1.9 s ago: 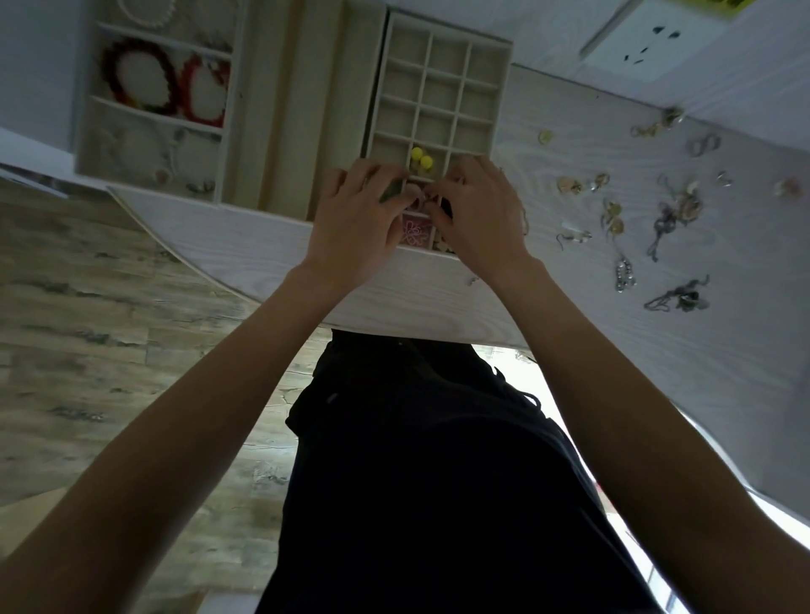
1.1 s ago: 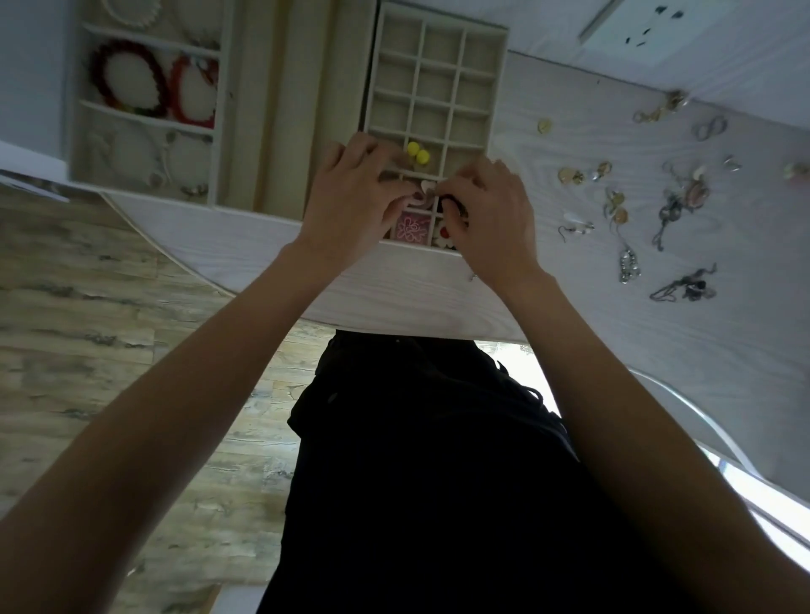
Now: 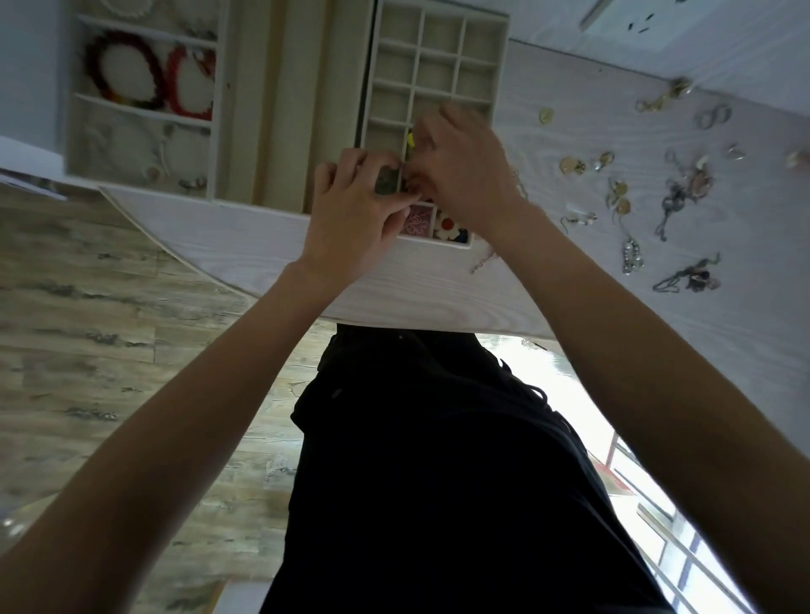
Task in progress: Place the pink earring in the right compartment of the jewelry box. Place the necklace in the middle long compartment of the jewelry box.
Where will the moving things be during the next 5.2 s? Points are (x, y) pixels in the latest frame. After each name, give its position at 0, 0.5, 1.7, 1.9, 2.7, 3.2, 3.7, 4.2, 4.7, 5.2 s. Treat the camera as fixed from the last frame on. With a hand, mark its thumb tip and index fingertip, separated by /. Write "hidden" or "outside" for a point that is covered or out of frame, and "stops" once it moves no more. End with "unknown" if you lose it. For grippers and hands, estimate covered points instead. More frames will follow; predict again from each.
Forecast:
thin silver chain necklace: hidden hidden hidden hidden hidden hidden (648, 204) (651, 209) (644, 210) (664, 212)
pink earring with white bow: (700, 181) (700, 181) (700, 181) (700, 181) (700, 181) (700, 181) (698, 210) (695, 240) (700, 248) (704, 257)
left hand: (400, 206)/(407, 194) (392, 200)/(401, 192) (400, 185)/(406, 180) (400, 188)/(409, 184) (438, 188)/(445, 179) (656, 198)/(685, 161) (623, 204)/(624, 193) (614, 200)/(614, 194) (625, 182)/(609, 178) (633, 182)/(629, 183)
right hand: (414, 178)/(423, 181) (410, 167)/(423, 166) (444, 167)/(442, 134) (444, 171)/(438, 141) (513, 208)/(499, 192) (717, 205)/(725, 173) (663, 246)/(680, 225) (683, 235)/(690, 219) (683, 217)/(674, 218) (729, 218)/(721, 210)

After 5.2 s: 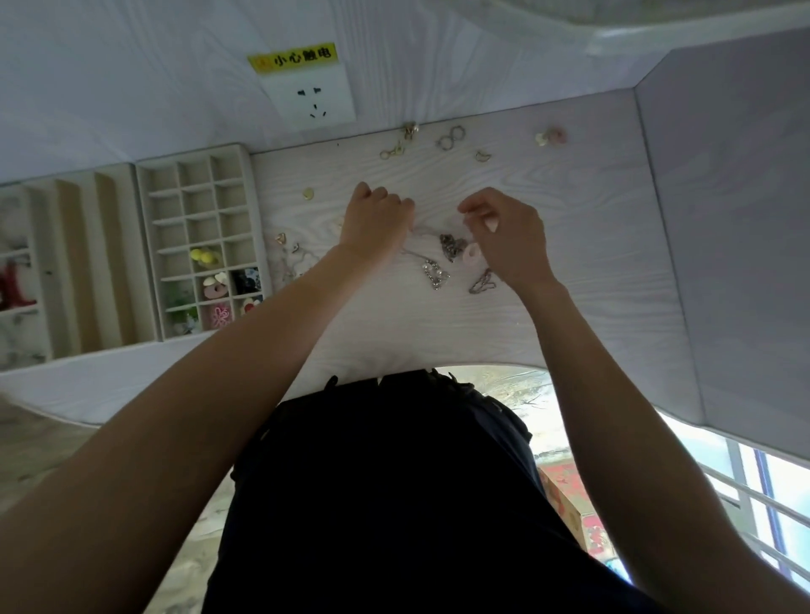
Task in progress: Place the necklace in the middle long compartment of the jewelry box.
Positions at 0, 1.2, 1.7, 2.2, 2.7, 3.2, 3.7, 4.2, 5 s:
thin silver chain necklace: (430, 229) (431, 218) (365, 218) (342, 223) (138, 256) (103, 256) (133, 258) (132, 259) (141, 269)
left hand: (399, 215)/(403, 215) (383, 215)/(374, 222) (310, 224)/(315, 234) (285, 231)/(292, 242) (88, 307)/(67, 303) (112, 333)/(108, 330) (126, 327)/(134, 328) (134, 330)/(158, 342) (141, 329)/(158, 339)
right hand: (470, 216)/(460, 213) (491, 204)/(482, 202) (431, 207)/(417, 204) (403, 206)/(388, 204) (186, 190)/(172, 191) (101, 167)/(98, 177) (115, 174)/(120, 182) (110, 208)/(142, 192) (97, 216)/(153, 186)

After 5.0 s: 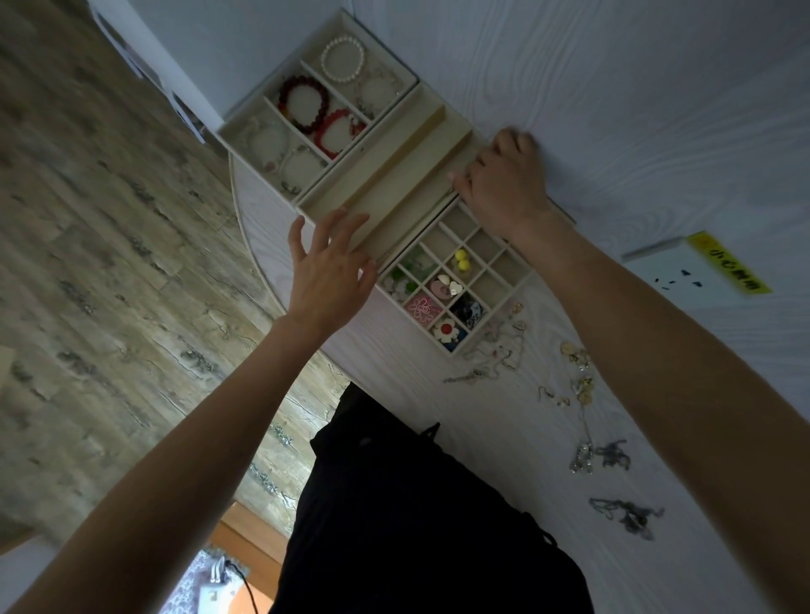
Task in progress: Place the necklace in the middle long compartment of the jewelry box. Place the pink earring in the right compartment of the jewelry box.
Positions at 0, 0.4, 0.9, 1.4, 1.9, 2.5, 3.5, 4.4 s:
thin silver chain necklace: (419, 220) (435, 205) stops
pink earring with white bow: hidden hidden hidden (535, 494) (525, 499) (513, 506) (541, 439) (488, 290)
left hand: (373, 259)/(365, 268) (416, 249)/(417, 246) (523, 438)/(537, 419) (522, 454)/(530, 436) (521, 449)/(526, 439) (514, 452)/(522, 438) (539, 435)/(542, 424) (484, 276)/(492, 262)
right hand: (452, 170)/(485, 174) (505, 195)/(511, 175) (535, 476)/(539, 472) (513, 495)/(524, 494) (515, 512)/(508, 501) (521, 489)/(516, 483) (568, 464)/(589, 445) (503, 293)/(503, 283)

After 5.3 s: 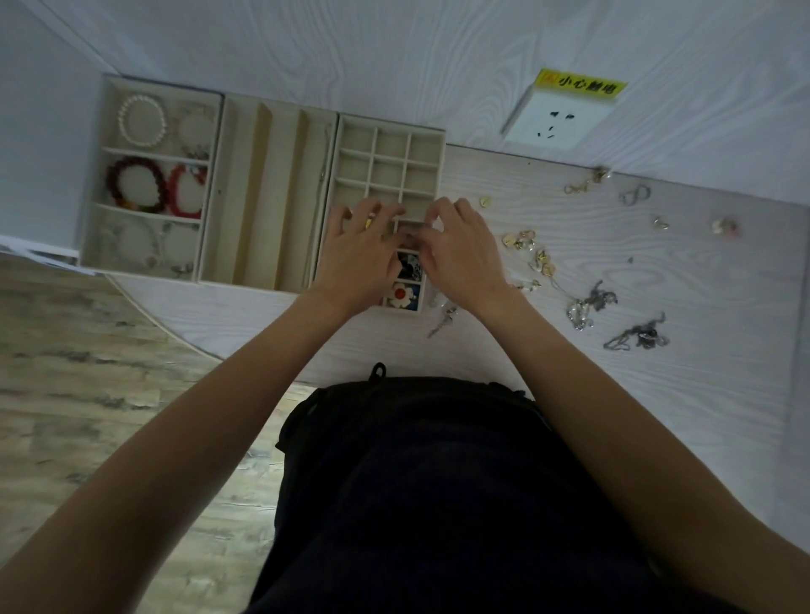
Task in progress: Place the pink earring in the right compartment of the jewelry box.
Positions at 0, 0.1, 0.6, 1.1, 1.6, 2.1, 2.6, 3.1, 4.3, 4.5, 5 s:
pink earring with white bow: (725, 228) (725, 228) (725, 228) (725, 228) (725, 228) (723, 228) (606, 286) (580, 290) (416, 235) stops
left hand: (390, 252)/(393, 238) (393, 252)/(394, 238) (393, 252)/(388, 248) (385, 248)/(397, 236) (428, 252)/(437, 240) (588, 287)/(590, 250) (574, 285)/(580, 252) (591, 317)/(586, 285) (396, 227)/(389, 228) (385, 245)/(399, 231) (396, 257)/(403, 236)
right hand: (428, 241)/(423, 239) (428, 244)/(421, 240) (429, 248)/(425, 242) (429, 255)/(425, 252) (485, 248)/(477, 241) (708, 266)/(727, 235) (630, 293)/(622, 268) (594, 278)/(601, 285) (442, 220)/(436, 214) (445, 232)/(434, 226) (431, 221)/(430, 229)

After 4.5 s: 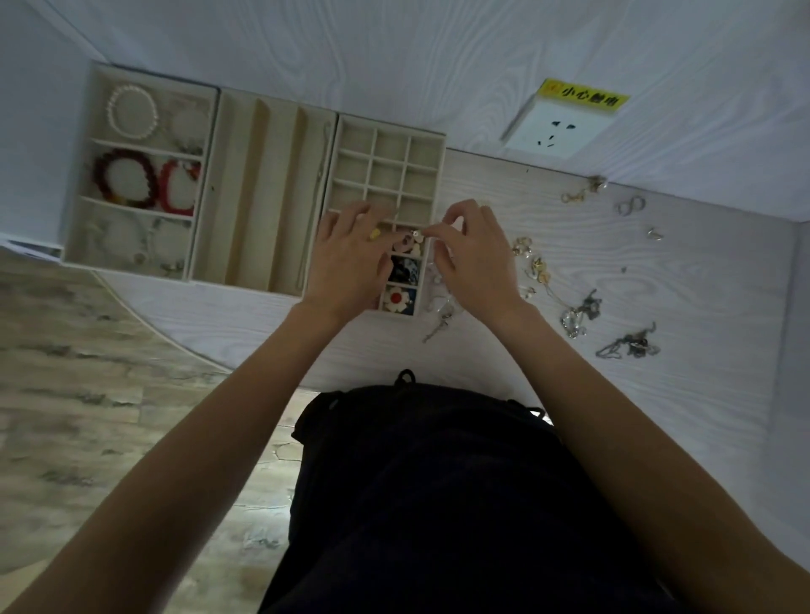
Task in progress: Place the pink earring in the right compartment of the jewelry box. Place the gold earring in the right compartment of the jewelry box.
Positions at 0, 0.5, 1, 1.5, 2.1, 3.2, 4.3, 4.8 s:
thin gold chain with pendant: (443, 310) (443, 310) (443, 310) (443, 310) (453, 309) (538, 290) (327, 263) (293, 212)
left hand: (383, 249)/(397, 234) (394, 261)/(400, 240) (391, 262)/(393, 242) (391, 267)/(397, 243) (441, 334)/(442, 314) (513, 300)/(519, 261) (254, 312)/(247, 304) (259, 295)/(260, 294)
right hand: (443, 237)/(433, 231) (429, 226)/(428, 233) (431, 247)/(432, 246) (465, 248)/(458, 240) (484, 334)/(468, 316) (548, 240)/(547, 247) (410, 207)/(400, 205) (327, 122)/(327, 119)

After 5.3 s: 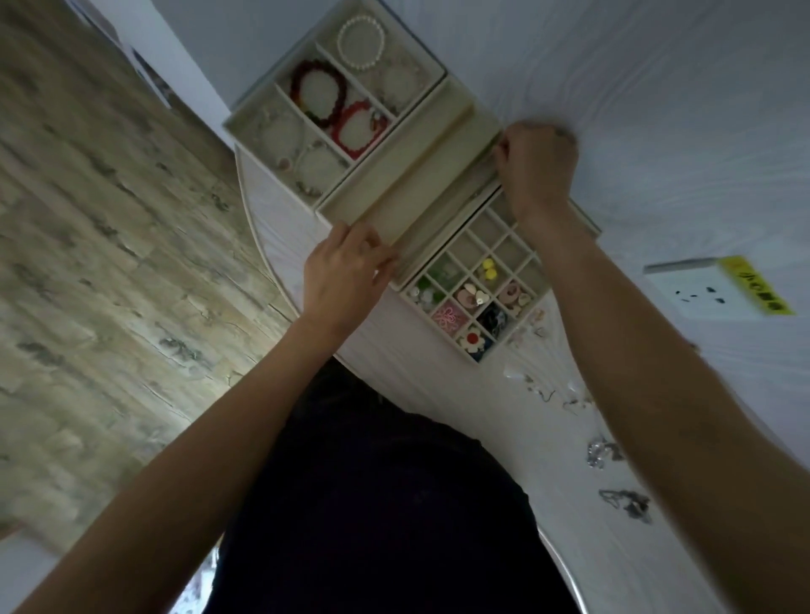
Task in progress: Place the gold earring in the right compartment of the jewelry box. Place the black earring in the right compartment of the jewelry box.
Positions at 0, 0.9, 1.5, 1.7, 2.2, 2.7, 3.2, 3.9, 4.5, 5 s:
small black earring: hidden hidden hidden hidden hidden hidden hidden hidden (569, 243) (546, 211)
left hand: (392, 255)/(389, 255) (384, 269)/(381, 265) (383, 271)/(380, 263) (386, 271)/(384, 262) (400, 277)/(396, 276) (431, 283)/(438, 277) (577, 370)/(602, 347) (550, 341)/(552, 334) (489, 220)/(498, 193) (481, 216)/(497, 184)
right hand: (507, 135)/(508, 149) (505, 157)/(506, 163) (506, 154)/(507, 165) (512, 150)/(508, 143) (509, 167)/(509, 158) (564, 274)/(552, 258) (581, 408)/(592, 381) (558, 365)/(572, 343) (586, 239)/(577, 227) (564, 207)/(565, 189)

